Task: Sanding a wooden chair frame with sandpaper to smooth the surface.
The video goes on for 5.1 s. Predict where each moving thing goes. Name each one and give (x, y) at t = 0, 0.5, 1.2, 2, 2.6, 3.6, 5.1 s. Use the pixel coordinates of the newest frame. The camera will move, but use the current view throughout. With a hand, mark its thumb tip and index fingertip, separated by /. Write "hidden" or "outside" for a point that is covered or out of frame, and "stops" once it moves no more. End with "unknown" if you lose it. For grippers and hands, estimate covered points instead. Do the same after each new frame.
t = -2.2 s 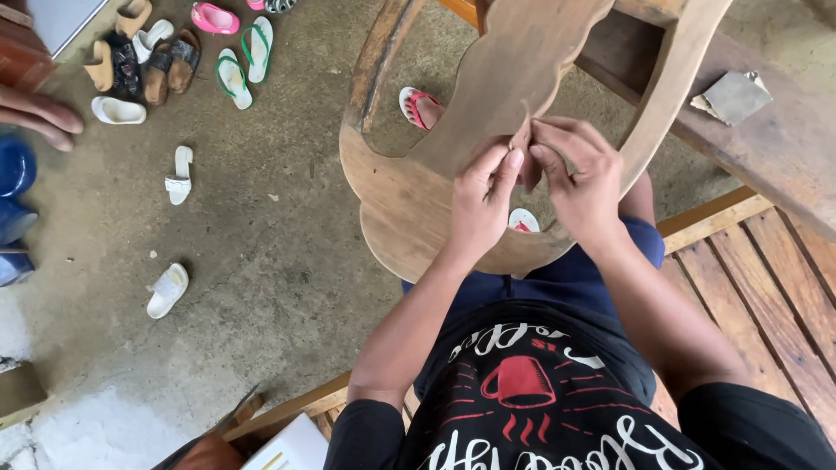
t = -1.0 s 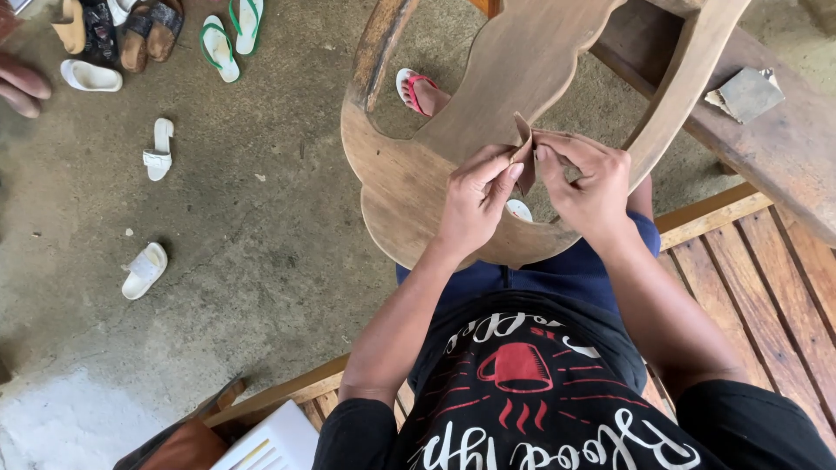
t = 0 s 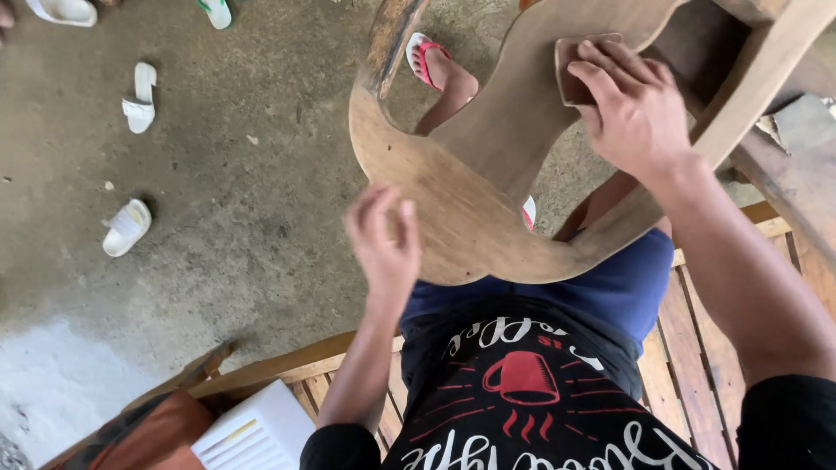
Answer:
wooden chair frame: (549, 91) (537, 86) (521, 103) (525, 99) (527, 100) (530, 101) (521, 104)
reddish-brown sandpaper: (584, 69) (473, 131) (519, 61) (459, 113) (468, 106) (516, 108) (547, 131)
left hand: (411, 202)/(399, 186) (388, 199)/(371, 181) stops
right hand: (594, 98)/(578, 62) (521, 135)/(468, 118) (536, 109)/(481, 99) (472, 142)/(438, 133) (467, 140)/(436, 125) (525, 142)/(484, 126) (545, 162)/(520, 152)

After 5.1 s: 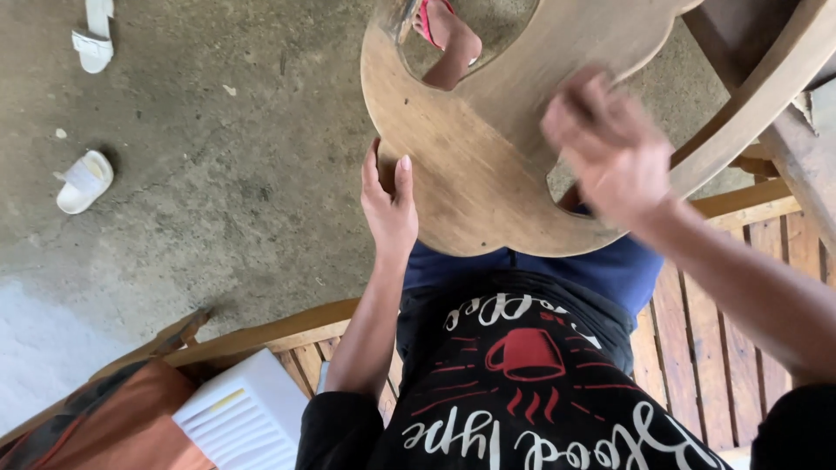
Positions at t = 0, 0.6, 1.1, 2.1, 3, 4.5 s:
wooden chair frame: (555, 65) (569, 60) (563, 58) (578, 62) (573, 37) (589, 25)
reddish-brown sandpaper: (579, 98) (556, 128) (556, 95) (557, 27) outside outside
worn grey sandpaper: (822, 107) (822, 107) (822, 107) (822, 107) (822, 107) outside
right hand: (572, 132)/(547, 120) (589, 139)/(548, 108) (645, 51)/(612, 6) (557, 67)/(543, 41) outside (720, 1)/(711, 7)

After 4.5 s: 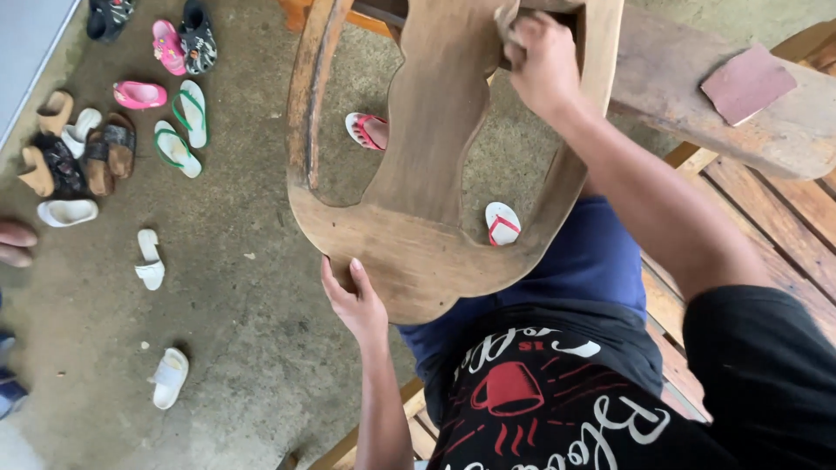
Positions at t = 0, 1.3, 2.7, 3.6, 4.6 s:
wooden chair frame: (438, 111) (435, 127) (429, 130) (410, 146) (428, 140)
worn grey sandpaper: (508, 23) (451, 197) hidden hidden hidden
left hand: (353, 267)/(325, 260) (354, 263)/(327, 258) (355, 266)/(325, 258) (353, 267)/(324, 261) (391, 222)/(359, 204)
right hand: (525, 46)/(520, 54) (483, 198)/(461, 190) (435, 124)/(412, 118) (394, 159)/(373, 178) unknown

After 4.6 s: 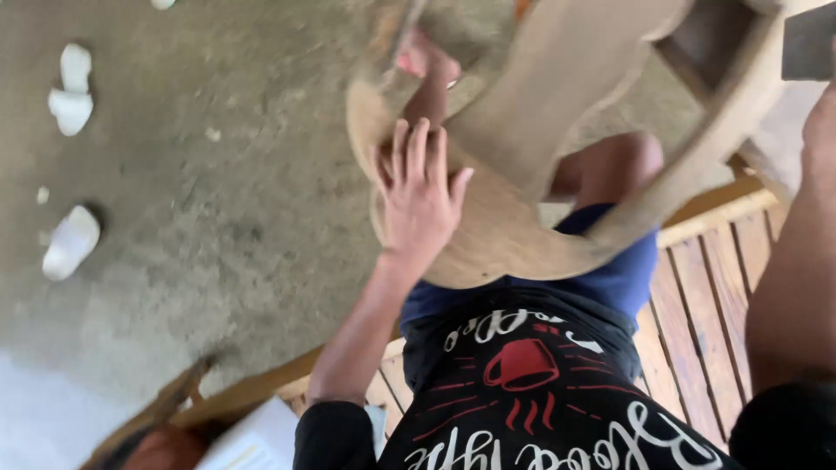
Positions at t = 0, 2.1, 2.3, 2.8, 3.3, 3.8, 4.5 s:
wooden chair frame: (555, 85) (504, 70) (506, 72) (506, 73) (507, 72) (516, 85) (524, 83)
reddish-brown sandpaper: hidden (393, 49) (363, 28) (367, 71) (395, 45) (391, 18) outside
left hand: (465, 165)/(434, 130) (328, 56)/(368, 36) (321, 59)/(363, 38) (324, 58)/(358, 35) (321, 54)/(347, 31) (327, 59)/(352, 39) (327, 65)/(346, 44)

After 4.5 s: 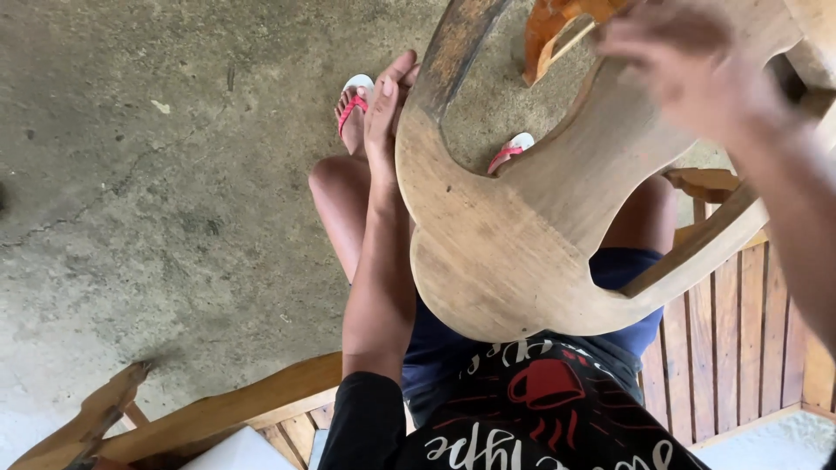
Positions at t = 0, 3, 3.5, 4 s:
left hand: (389, 82)/(405, 54) (397, 93)/(417, 76) (389, 93)/(408, 69) (388, 78)/(408, 53)
right hand: (638, 85)/(579, 73) (614, 41)/(642, 27) (707, 51)/outside (741, 36)/(748, 40)

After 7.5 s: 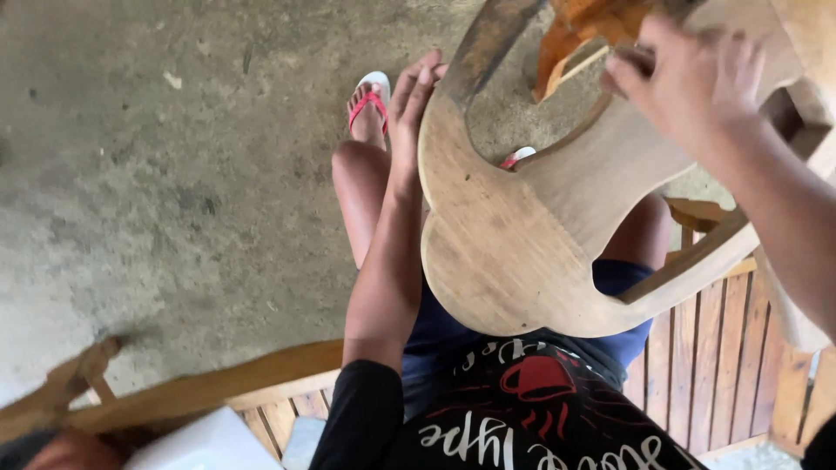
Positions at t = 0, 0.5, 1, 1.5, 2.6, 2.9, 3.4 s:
reddish-brown sandpaper: (627, 68) (617, 85) (608, 102) (599, 118) (631, 70) (636, 66) (644, 60)
right hand: (610, 63)/(654, 55) (635, 42)/(661, 48) (693, 71)/(666, 41) (663, 124)/(599, 86) (682, 110)/(624, 108) (714, 66)/(716, 44) (628, 87)/(642, 51)

